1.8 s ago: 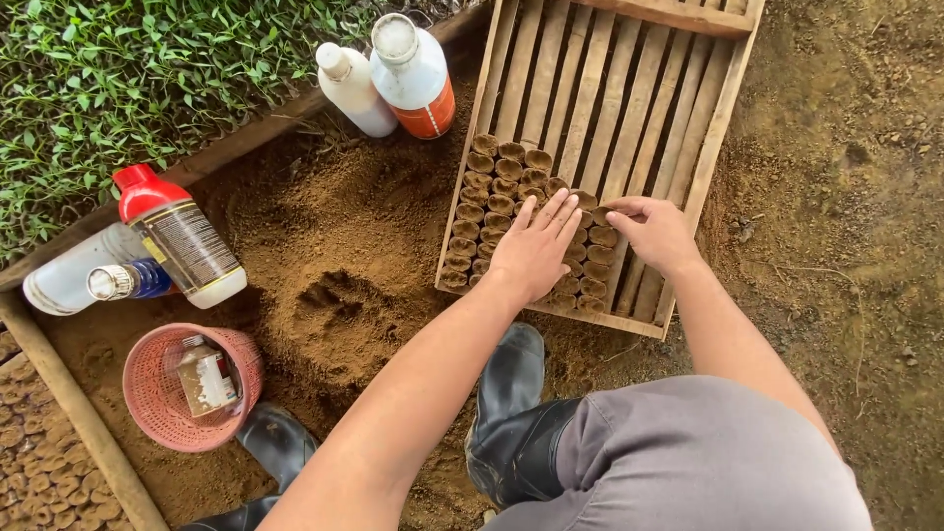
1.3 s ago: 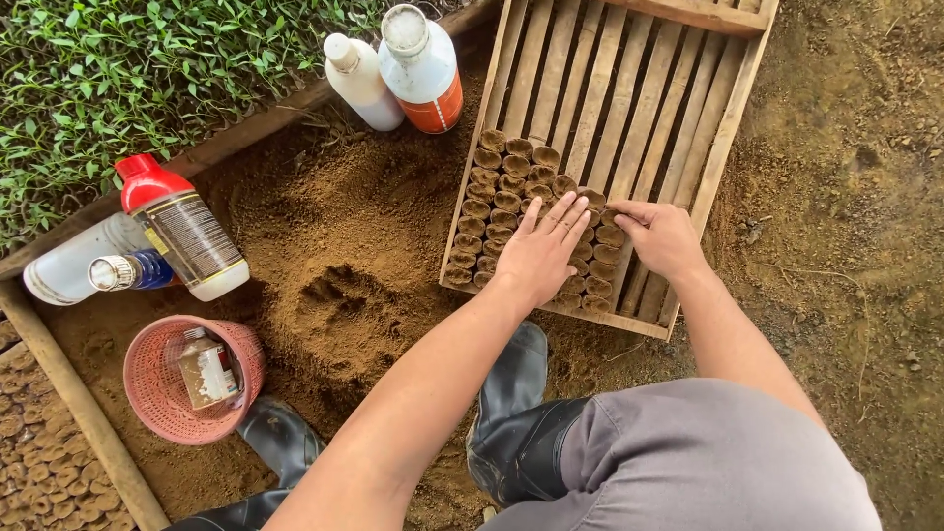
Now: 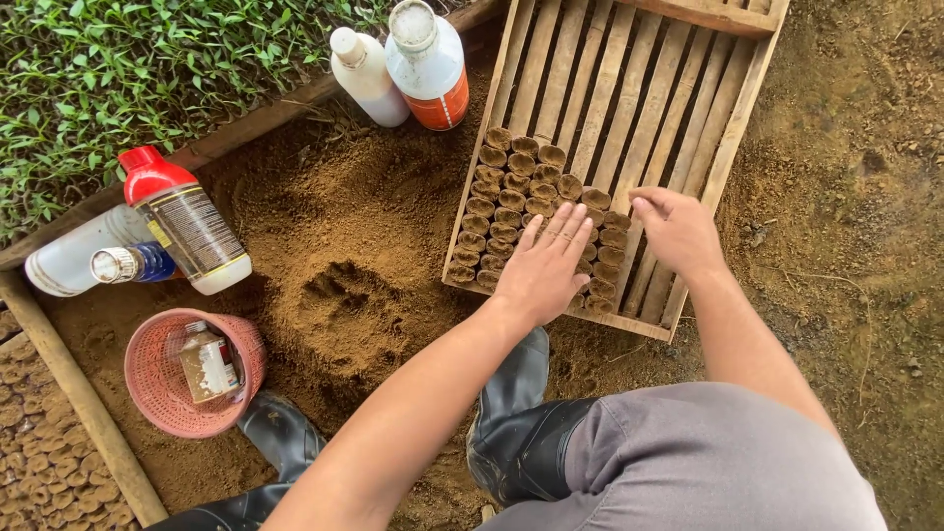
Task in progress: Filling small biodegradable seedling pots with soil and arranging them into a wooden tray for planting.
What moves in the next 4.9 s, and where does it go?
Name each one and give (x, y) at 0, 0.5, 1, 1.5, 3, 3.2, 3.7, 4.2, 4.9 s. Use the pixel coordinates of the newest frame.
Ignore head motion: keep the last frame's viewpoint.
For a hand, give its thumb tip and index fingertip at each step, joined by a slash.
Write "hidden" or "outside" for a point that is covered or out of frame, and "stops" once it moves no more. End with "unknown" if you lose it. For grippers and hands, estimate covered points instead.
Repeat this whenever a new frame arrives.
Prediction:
left hand: (590, 277)/(589, 223) (353, 334)/(358, 340) (164, 373)/(184, 351) (276, 348)/(316, 376) (485, 484)/(471, 486) (433, 414)/(426, 420) (242, 377)/(250, 375) (222, 365)/(210, 356) (226, 350)/(218, 350)
right hand: (635, 204)/(623, 194) (407, 298)/(374, 281) (191, 414)/(181, 387) (277, 372)/(285, 367) (361, 415)/(380, 419) (368, 392)/(361, 398) (312, 381)/(317, 378) (314, 370)/(319, 368) (307, 373)/(314, 370)

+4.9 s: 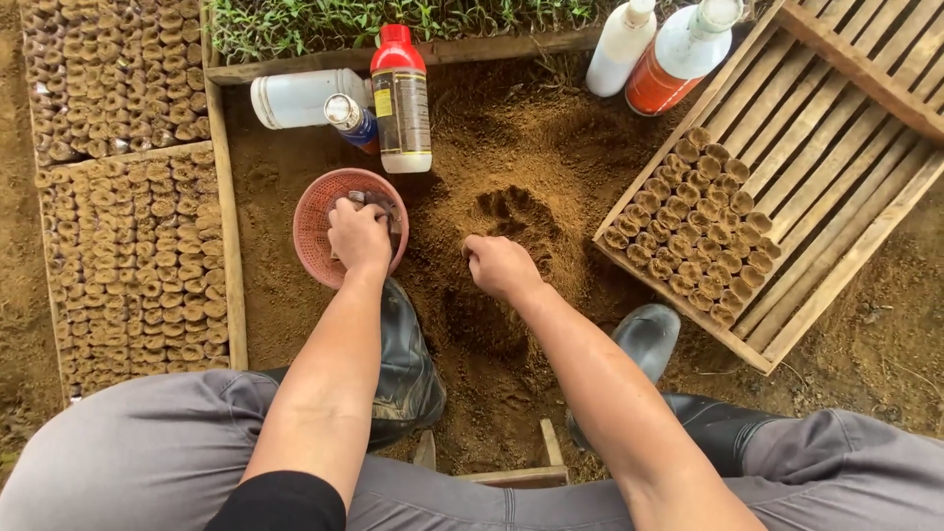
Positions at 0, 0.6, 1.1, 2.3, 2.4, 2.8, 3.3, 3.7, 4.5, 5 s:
small translucent seedling sleeve pot: hidden hidden (472, 247) (509, 252) (511, 250) (507, 246) (499, 244) (498, 239) (496, 250) (493, 250)
left hand: (383, 223)/(377, 220) (384, 223)/(378, 224) (468, 248)/(469, 243) (485, 256)/(486, 260) (487, 251)/(490, 256) (497, 245)/(501, 246) (487, 246)/(492, 246) (486, 240)/(488, 240) stops
right hand: (472, 261)/(473, 263) (464, 253)/(462, 250) (465, 270)/(460, 252) (509, 262)/(515, 257) (511, 260)/(517, 257) (506, 257)/(510, 252) (505, 257)/(503, 246) (501, 254)/(501, 245) (497, 252)/(498, 245) (493, 255)/(493, 246)

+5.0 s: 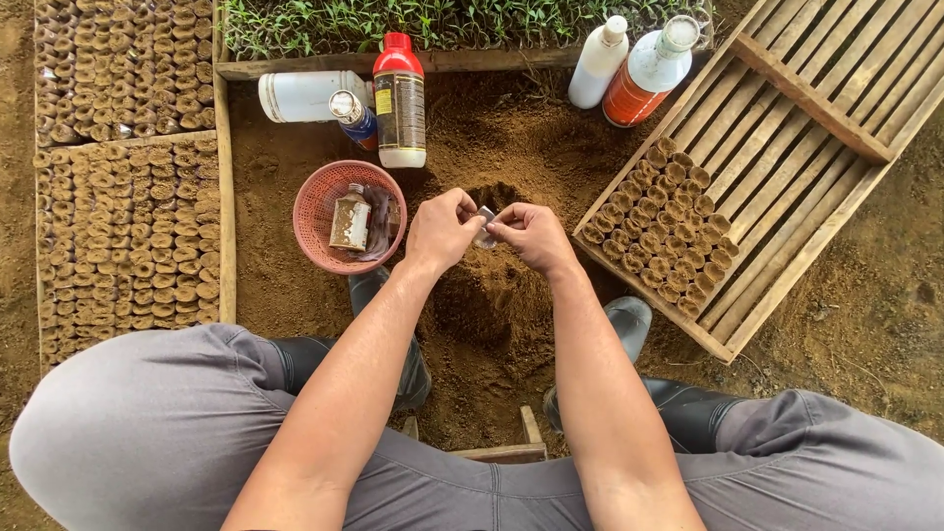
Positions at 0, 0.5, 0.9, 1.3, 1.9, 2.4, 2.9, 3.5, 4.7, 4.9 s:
small translucent seedling sleeve pot: (484, 227) (483, 224) (484, 223) (488, 228) (487, 233) (487, 247) (488, 235) hidden (488, 225) (472, 233)
left hand: (479, 223)/(475, 218) (471, 222)/(473, 224) (476, 230)/(481, 226) (476, 251)/(487, 244) (474, 249)/(484, 249) (476, 265)/(485, 234) (477, 272)/(487, 243) (477, 273)/(487, 243) (444, 193)/(474, 200) (435, 194)/(488, 205)
right hand: (483, 230)/(484, 224) (473, 270)/(482, 235) (484, 259)/(483, 249) (509, 227)/(502, 210) (512, 231)/(490, 222) (496, 272)/(487, 261) (505, 239)/(479, 225) (505, 272)/(496, 261) (489, 225)/(487, 215) (466, 230)/(471, 222)

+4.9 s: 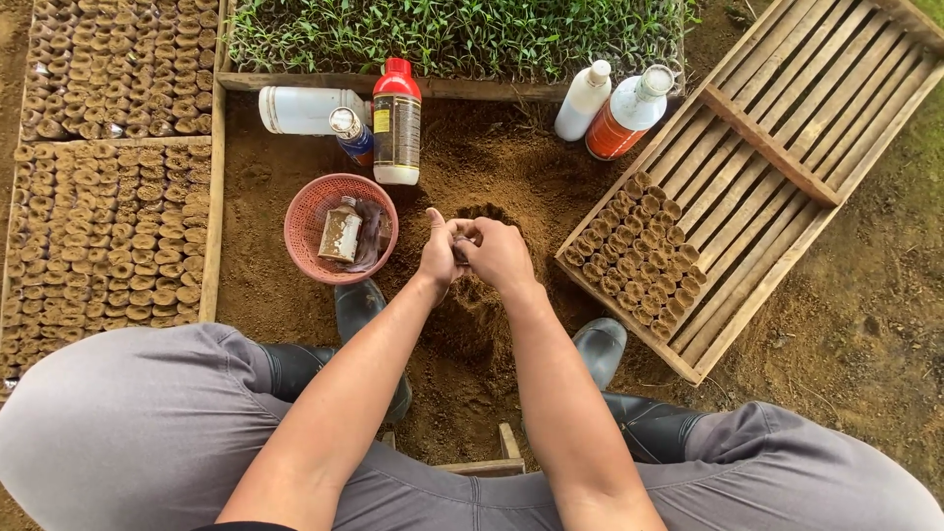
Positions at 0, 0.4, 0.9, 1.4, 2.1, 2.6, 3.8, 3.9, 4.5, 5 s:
small translucent seedling sleeve pot: (462, 249) (472, 251) (475, 260) (478, 265) (466, 267) (466, 259) (458, 259) stops
left hand: (428, 211)/(478, 224) (443, 209)/(490, 235) (459, 215)/(492, 252) (470, 218)/(498, 258) (476, 253)/(480, 250) (464, 261)/(476, 244) (459, 242)/(468, 245) (460, 244)/(468, 246) (456, 221)/(473, 247) (454, 217)/(473, 247)
right hand: (458, 246)/(462, 239) (472, 255)/(479, 242) (474, 272)/(484, 256) (474, 267)/(492, 241) (507, 253)/(491, 252) (471, 287)/(469, 276) (469, 254)/(454, 250) (472, 253)/(457, 250) (483, 263)/(460, 269) (483, 259)/(458, 263)

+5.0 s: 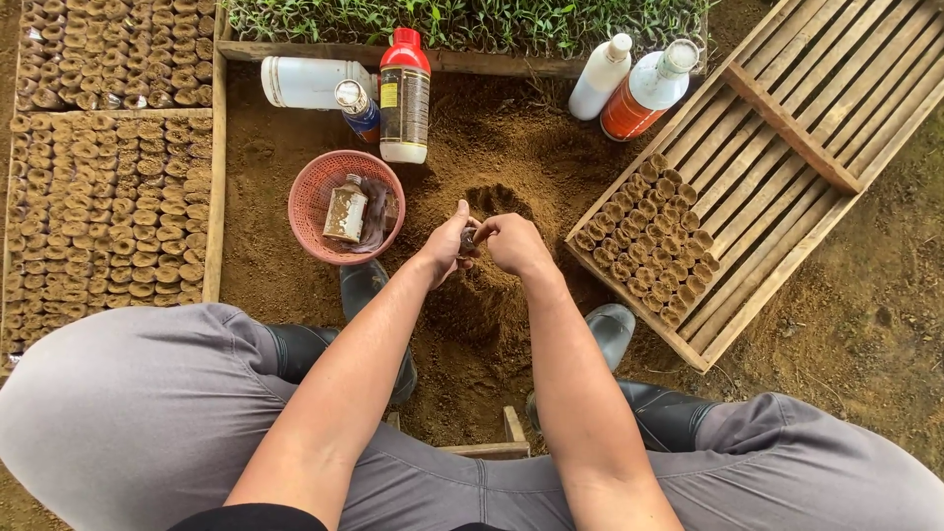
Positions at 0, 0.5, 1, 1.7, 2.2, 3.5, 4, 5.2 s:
small translucent seedling sleeve pot: (469, 239) (472, 241) (473, 245) (488, 252) (481, 237) (472, 242) (465, 241) (472, 238)
left hand: (464, 198)/(483, 230) (467, 198)/(488, 230) (469, 199)/(490, 235) (493, 270)/(503, 241) (494, 261)/(494, 231) (488, 232)/(485, 232) (468, 230)/(477, 225) (485, 258)/(484, 228)
right hand: (494, 243)/(469, 246) (476, 242)/(485, 233) (473, 253)/(489, 239) (486, 245)/(490, 240) (491, 240)/(491, 230) (504, 236)/(494, 225) (478, 276)/(478, 264) (487, 224)/(476, 212)

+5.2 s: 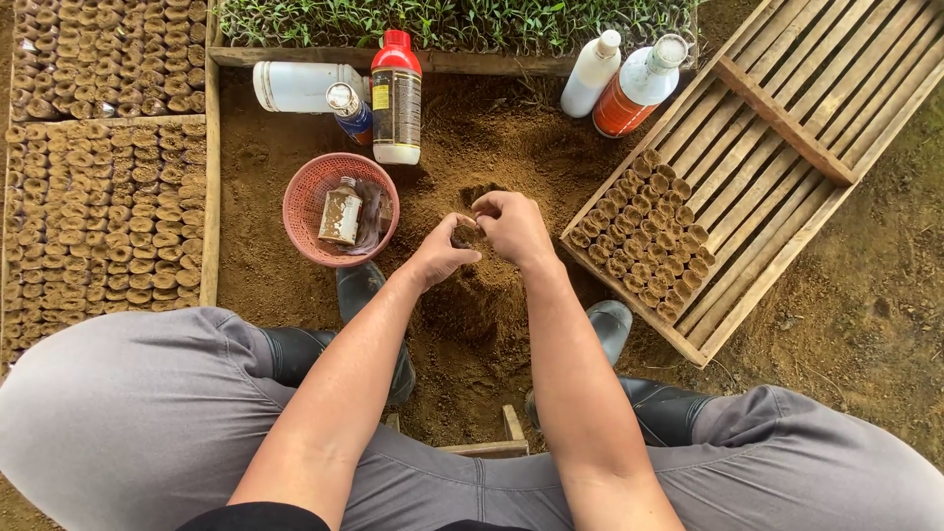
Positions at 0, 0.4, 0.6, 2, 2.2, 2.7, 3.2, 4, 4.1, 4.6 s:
right hand: (480, 222)/(469, 210) (460, 246)/(469, 221) (466, 249)/(472, 218) (472, 245)/(478, 222) (474, 245)/(479, 222) (469, 235)/(475, 216) (472, 280)/(475, 252) (488, 233)/(466, 228) (487, 226)/(469, 224) (476, 233)/(486, 218)

